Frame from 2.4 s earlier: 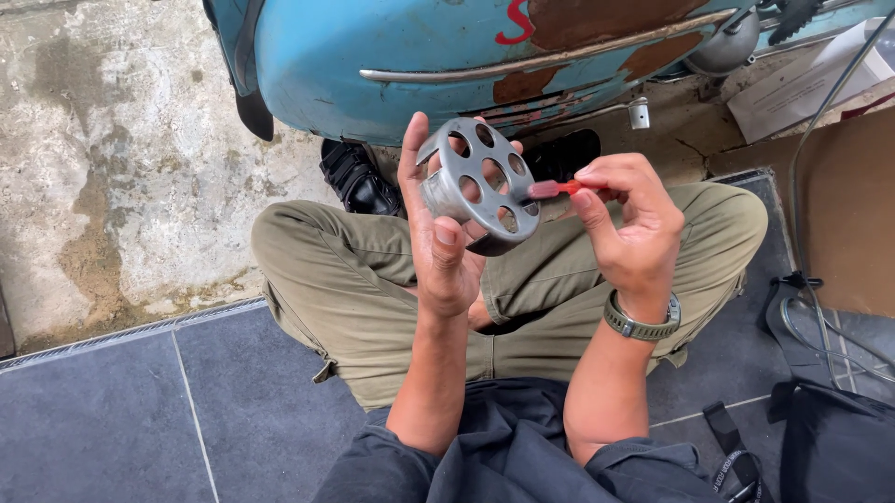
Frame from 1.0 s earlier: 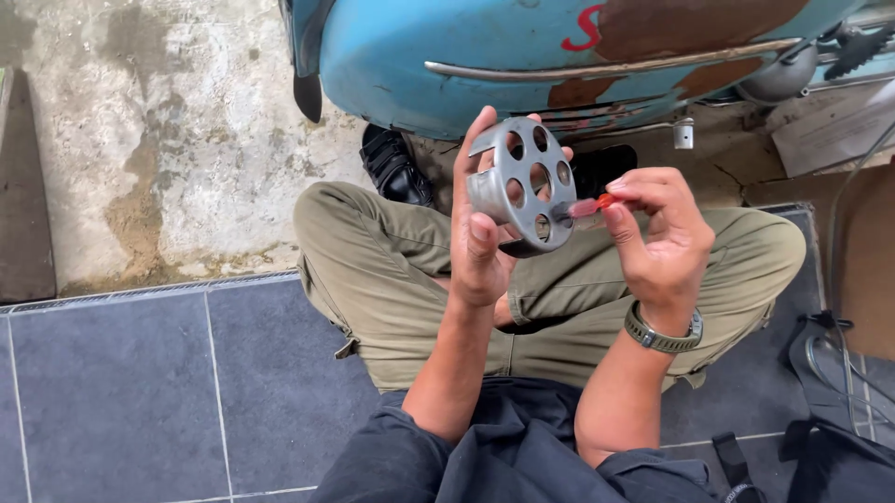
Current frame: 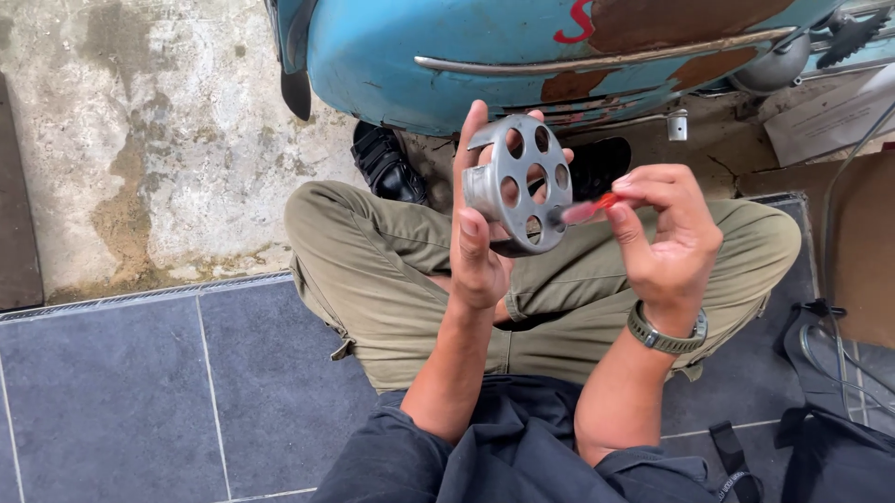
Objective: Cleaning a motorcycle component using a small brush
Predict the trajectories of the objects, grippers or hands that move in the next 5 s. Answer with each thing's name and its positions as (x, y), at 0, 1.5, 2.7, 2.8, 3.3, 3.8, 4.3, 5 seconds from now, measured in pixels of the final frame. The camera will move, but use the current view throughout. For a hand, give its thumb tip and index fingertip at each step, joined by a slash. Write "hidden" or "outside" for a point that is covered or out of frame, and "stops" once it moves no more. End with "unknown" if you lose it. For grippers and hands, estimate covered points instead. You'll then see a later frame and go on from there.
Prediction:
silver clutch basket with holes: (520, 184) (508, 188) (513, 191) (509, 191) (521, 187) (514, 186) (502, 184) (505, 184)
small red-handled brush: (593, 208) (571, 217) (578, 218) (590, 203) (575, 217) (580, 211) (581, 202) (575, 214)
left hand: (463, 220)/(479, 109) (449, 208)/(482, 106) (458, 215)/(490, 109) (451, 216)/(485, 108) (465, 206)/(496, 108) (459, 209)/(485, 109) (444, 209)/(467, 110) (447, 208)/(472, 108)
right hand: (615, 201)/(619, 189) (591, 206)/(595, 197) (597, 206)/(603, 199) (611, 195)/(618, 187) (592, 205)/(594, 199) (601, 202)/(606, 197) (604, 195)/(607, 187) (591, 206)/(594, 198)

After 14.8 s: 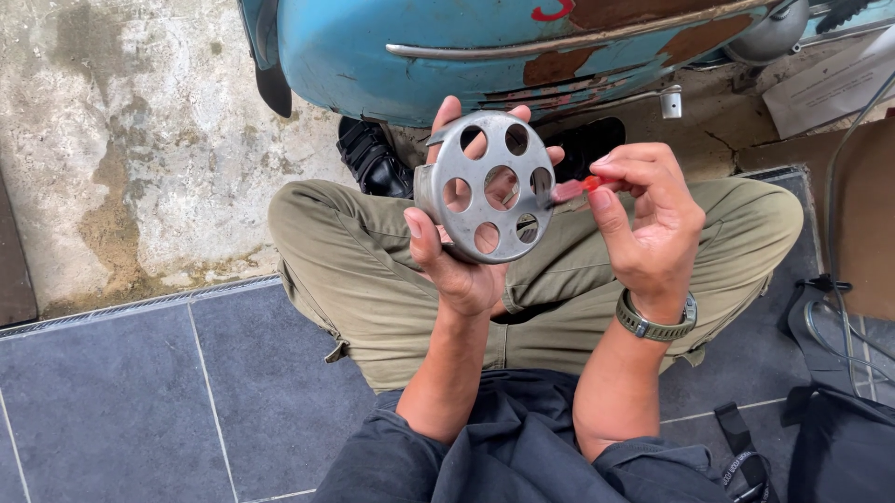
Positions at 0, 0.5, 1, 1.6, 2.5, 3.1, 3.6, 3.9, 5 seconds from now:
small red-handled brush: (579, 186) (574, 189) (578, 185) (576, 196) (572, 203) (574, 199) (578, 179) (572, 189) (580, 177)

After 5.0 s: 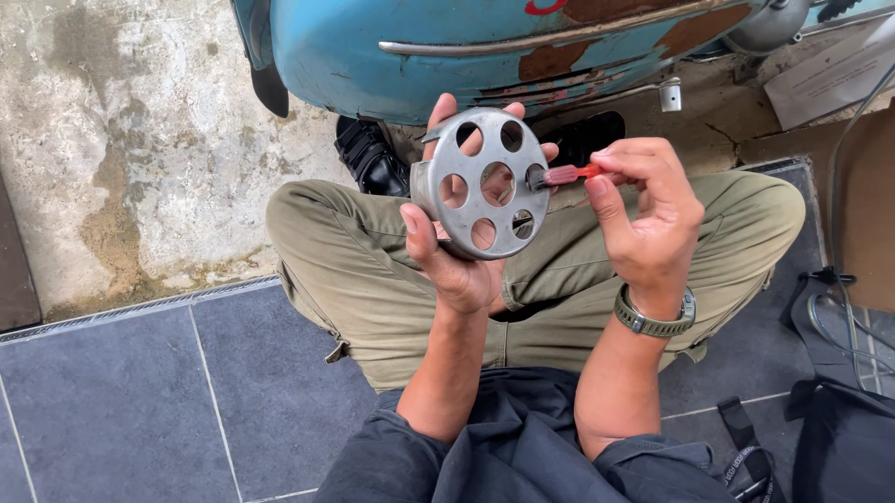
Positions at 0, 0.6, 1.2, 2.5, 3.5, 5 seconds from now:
small red-handled brush: (575, 173) (562, 190) (558, 199) (559, 196) (560, 197) (565, 191)
right hand: (596, 173)/(597, 161) (579, 184)/(582, 171) (576, 190)/(577, 178) (578, 188)/(580, 176) (578, 190)/(579, 175) (586, 185)/(586, 171)

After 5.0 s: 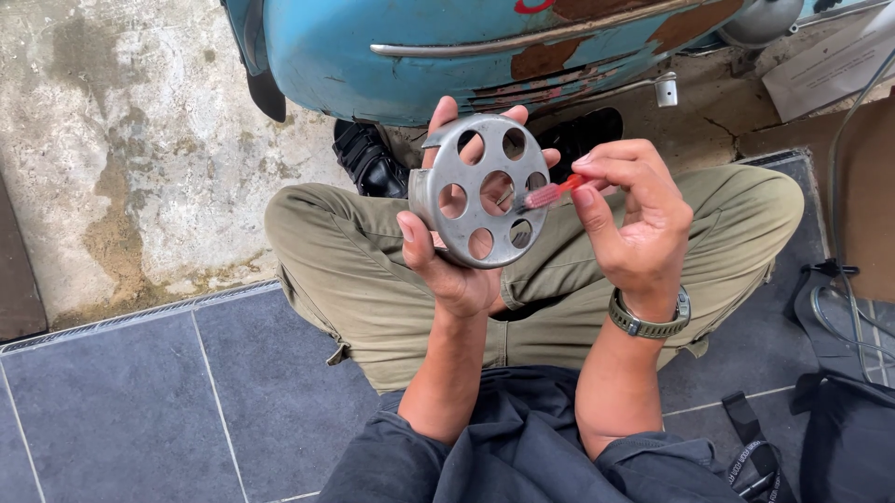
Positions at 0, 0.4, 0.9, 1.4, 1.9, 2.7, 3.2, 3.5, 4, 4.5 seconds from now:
small red-handled brush: (559, 189) (557, 204) (554, 206) (555, 207) (553, 210) (551, 206) (559, 189) (559, 189) (550, 204) (557, 193)
left hand: (405, 213)/(453, 107) (404, 210)/(452, 104) (405, 210)/(450, 104) (409, 210)/(453, 104) (410, 211)/(457, 105) (412, 214)/(462, 105) (418, 220)/(469, 106) (418, 219)/(469, 108) (423, 220)/(473, 107) (426, 222)/(473, 105)

